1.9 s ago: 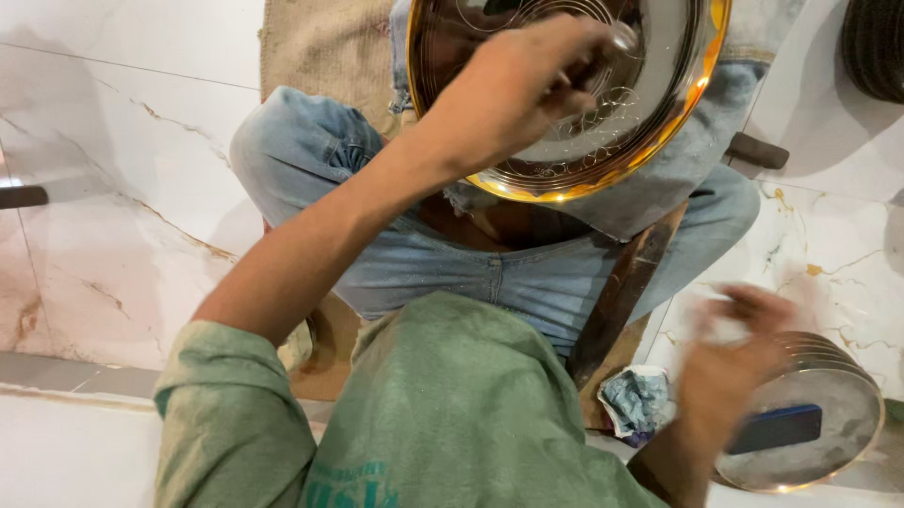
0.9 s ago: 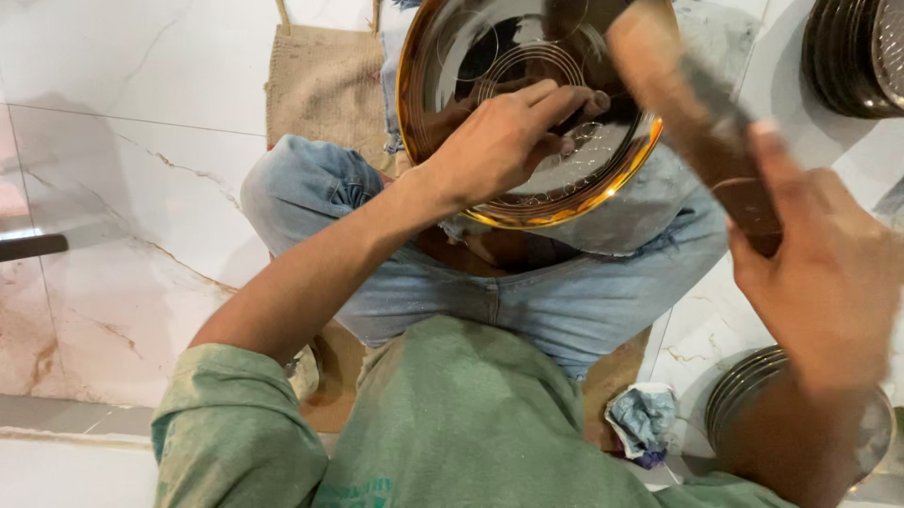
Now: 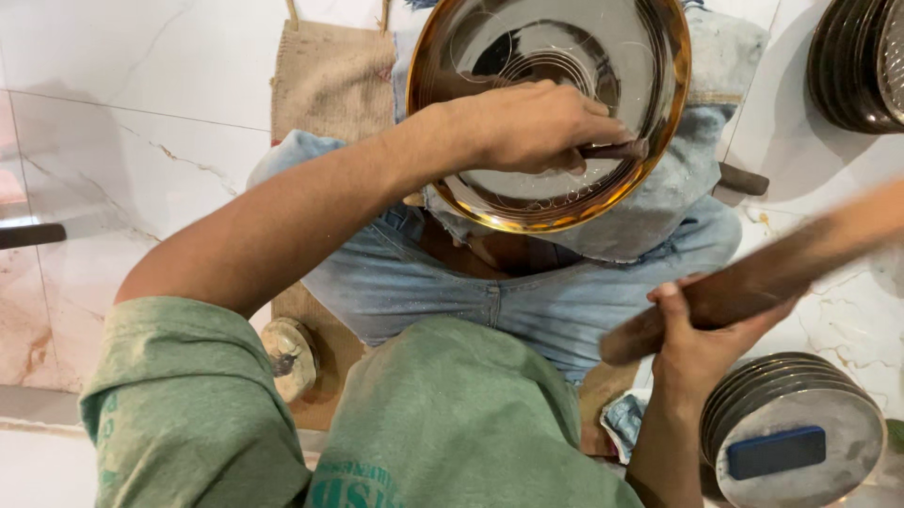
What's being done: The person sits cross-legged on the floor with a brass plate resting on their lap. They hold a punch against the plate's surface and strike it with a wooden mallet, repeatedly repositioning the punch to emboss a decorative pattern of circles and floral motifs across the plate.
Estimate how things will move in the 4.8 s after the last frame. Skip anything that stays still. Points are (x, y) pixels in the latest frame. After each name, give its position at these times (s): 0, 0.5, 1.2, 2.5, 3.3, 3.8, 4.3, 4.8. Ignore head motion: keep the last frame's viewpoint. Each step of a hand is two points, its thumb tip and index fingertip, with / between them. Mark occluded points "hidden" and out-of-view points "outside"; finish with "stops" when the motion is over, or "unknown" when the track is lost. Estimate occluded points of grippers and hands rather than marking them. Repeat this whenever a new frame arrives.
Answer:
wooden mallet stick: (756, 279) (681, 142) (682, 125) (726, 252) (677, 131) (655, 134) (736, 241) (776, 271)
metal punch: (610, 150) (571, 111) (527, 98) (608, 147) (544, 115) (529, 125) (595, 175) (590, 128)
left hand: (577, 175)/(631, 142) (565, 146)/(582, 99) (542, 127)/(531, 83) (573, 168)/(628, 133) (545, 142)/(553, 95) (539, 144)/(540, 100) (561, 189)/(593, 164) (560, 156)/(599, 112)
right hand: (655, 288)/(774, 268) (711, 219)/(765, 113) (703, 191)/(781, 60) (646, 289)/(763, 260) (743, 231)/(727, 123) (733, 200)/(730, 80) (658, 291)/(731, 261) (706, 268)/(881, 248)

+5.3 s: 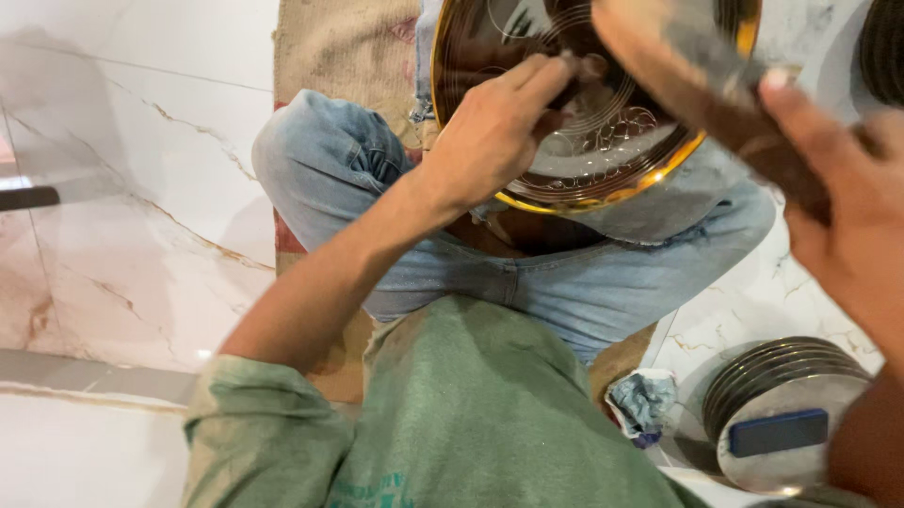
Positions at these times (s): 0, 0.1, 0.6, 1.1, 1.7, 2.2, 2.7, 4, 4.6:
wooden mallet stick: (720, 106) (775, 79) (642, 78) (739, 105) (732, 233) (736, 130) (787, 76) (575, 122) (735, 118)
metal punch: (572, 85) (544, 79) (501, 100) (582, 91) (601, 79) (582, 96) (548, 79) (478, 160) (588, 125)
left hand: (567, 113)/(577, 60) (553, 109)/(549, 62) (532, 111)/(507, 100) (564, 126)/(578, 83) (581, 133)/(616, 79) (566, 127)/(598, 70) (549, 116)/(549, 56) (506, 148)/(487, 128) (566, 152)/(583, 114)
right hand: (775, 185)/(796, 79) (785, 174)/(771, 58) (735, 133)/(661, 40) (764, 197)/(776, 77) (670, 293)/(785, 257) (746, 214)/(797, 165) (776, 164)/(787, 65) (704, 167)/(599, 104) (752, 212)/(780, 106)

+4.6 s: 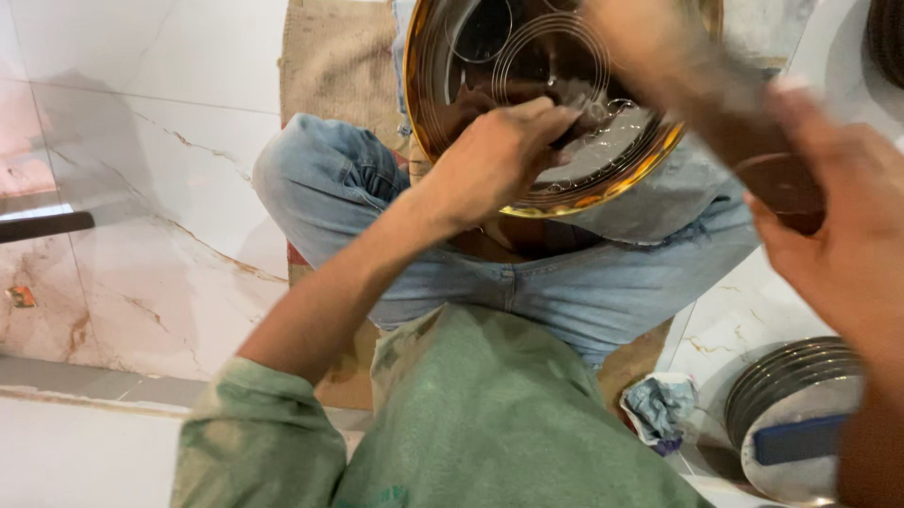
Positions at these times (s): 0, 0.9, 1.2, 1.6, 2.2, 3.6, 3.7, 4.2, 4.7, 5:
wooden mallet stick: (720, 113) (669, 301) (684, 302) (702, 272) (737, 61) (667, 295) (678, 280) (768, 256) (688, 107) outside
metal punch: (576, 128) (624, 172) (605, 198) (558, 82) (477, 137) (611, 164) (609, 171) (602, 183) (486, 137) (477, 137)
left hand: (556, 157)/(570, 118) (589, 201)/(643, 173) (570, 210)/(622, 198) (554, 115)/(572, 67) (507, 147)/(478, 116) (573, 200)/(627, 168) (576, 197)/(633, 157) (572, 201)/(626, 174) (519, 148)/(487, 114) (509, 142)/(478, 115)
right hand: (748, 207)/(762, 98) (606, 324)/(667, 299) (637, 334)/(654, 317) (653, 306)/(694, 271) (664, 103)/outside (614, 312)/(693, 288) (617, 303)/(702, 278) (665, 275)/(741, 241) (710, 194)/(752, 83) (662, 96)/outside

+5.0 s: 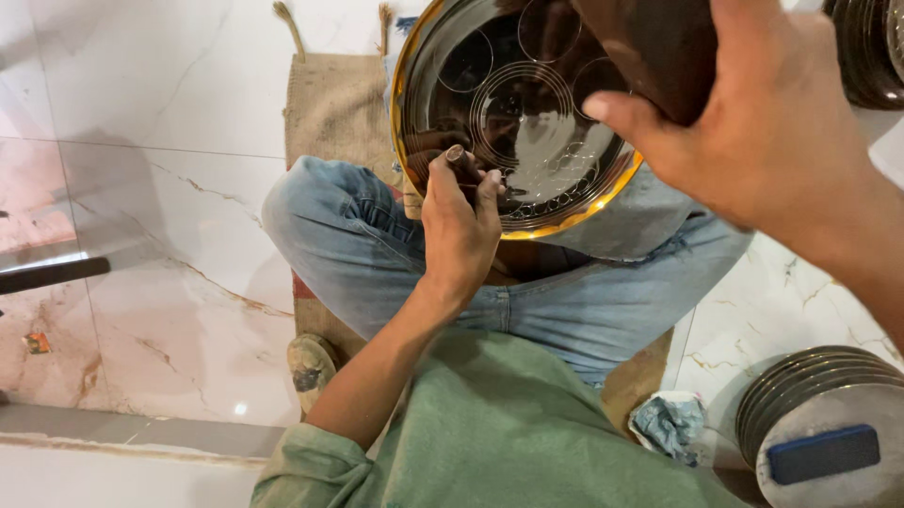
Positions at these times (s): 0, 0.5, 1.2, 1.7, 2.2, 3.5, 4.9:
wooden mallet stick: (657, 49) (645, 80) (686, 292) (744, 287) (760, 166) (636, 112) (710, 196)
metal punch: (465, 172) (514, 154) (570, 223) (588, 193) (561, 164) (525, 150) (584, 160)
left hand: (494, 175)/(464, 152) (517, 179)/(526, 136) (546, 236)/(587, 218) (561, 216)/(608, 182) (547, 188)/(575, 152) (532, 177)/(530, 138) (559, 182)/(592, 147)
right hand: (621, 129)/(626, 16) (694, 164)/(686, 53) (632, 307)/(707, 286) (670, 299)/(776, 274) (680, 233)/(751, 167) (699, 168)/(673, 60) (689, 250)/(768, 180)

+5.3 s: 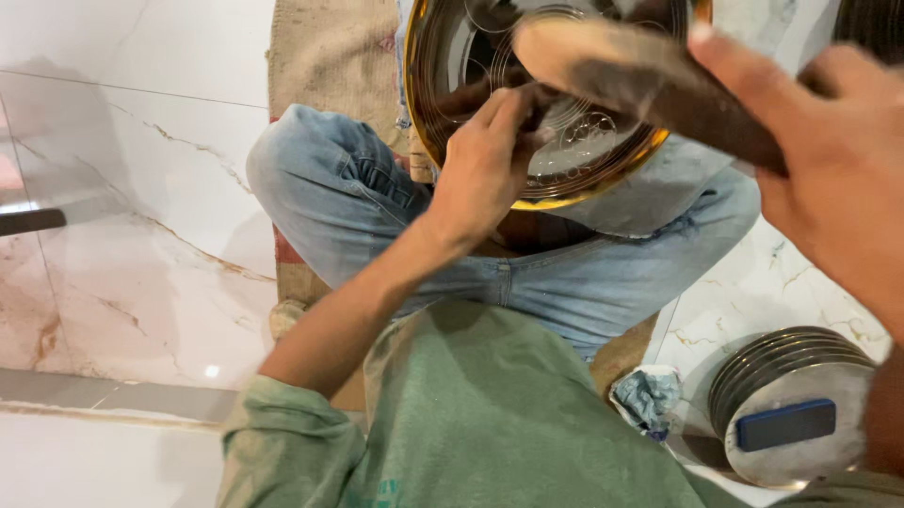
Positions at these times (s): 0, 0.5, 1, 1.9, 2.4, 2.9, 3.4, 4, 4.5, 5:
wooden mallet stick: (671, 92) (654, 60) (609, 82) (677, 177) (763, 266) (788, 139) (589, 68) (593, 89) (687, 83) (703, 112)
metal punch: (534, 113) (484, 128) (498, 130) (586, 137) (615, 143) (590, 99) (496, 127) (488, 139) (546, 93) (536, 71)
left hand: (542, 131)/(538, 89) (517, 131)/(488, 119) (523, 127)/(508, 110) (571, 155)/(605, 116) (579, 164)/(632, 130) (568, 132)/(603, 88) (523, 124)/(500, 108) (519, 119)/(496, 114) (551, 120)/(549, 80) (558, 102)/(556, 63)
right hand: (728, 142)/(733, 14) (729, 129)/(667, 15) (730, 129)/(657, 14) (692, 231)/(773, 168) (677, 265)/(797, 248) (699, 198)/(783, 111) (748, 119)/(632, 38) (688, 111)/outside (769, 168)/(724, 56) (726, 192)/(773, 84)

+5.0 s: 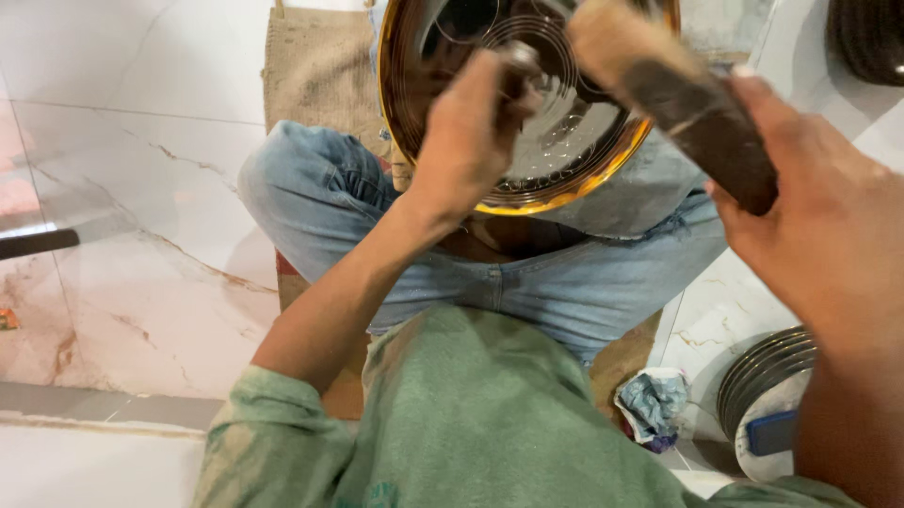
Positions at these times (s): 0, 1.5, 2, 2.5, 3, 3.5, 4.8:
wooden mallet stick: (685, 110) (734, 100) (761, 260) (672, 282) (773, 311) (798, 327) (728, 260)
metal punch: (514, 76) (419, 94) (368, 157) (350, 206) (370, 227) (386, 221) (529, 94)
left hand: (539, 106)/(533, 67) (456, 73)/(431, 66) (402, 155)/(371, 143) (370, 203)/(343, 187) (393, 227)/(368, 207) (411, 222)/(391, 203) (545, 134)/(531, 67)
right hand: (715, 190)/(753, 78) (665, 190)/(784, 108) (677, 269)/(761, 254) (631, 285)/(680, 262) (700, 308)/(773, 295) (713, 317)/(794, 309) (645, 296)/(722, 255)

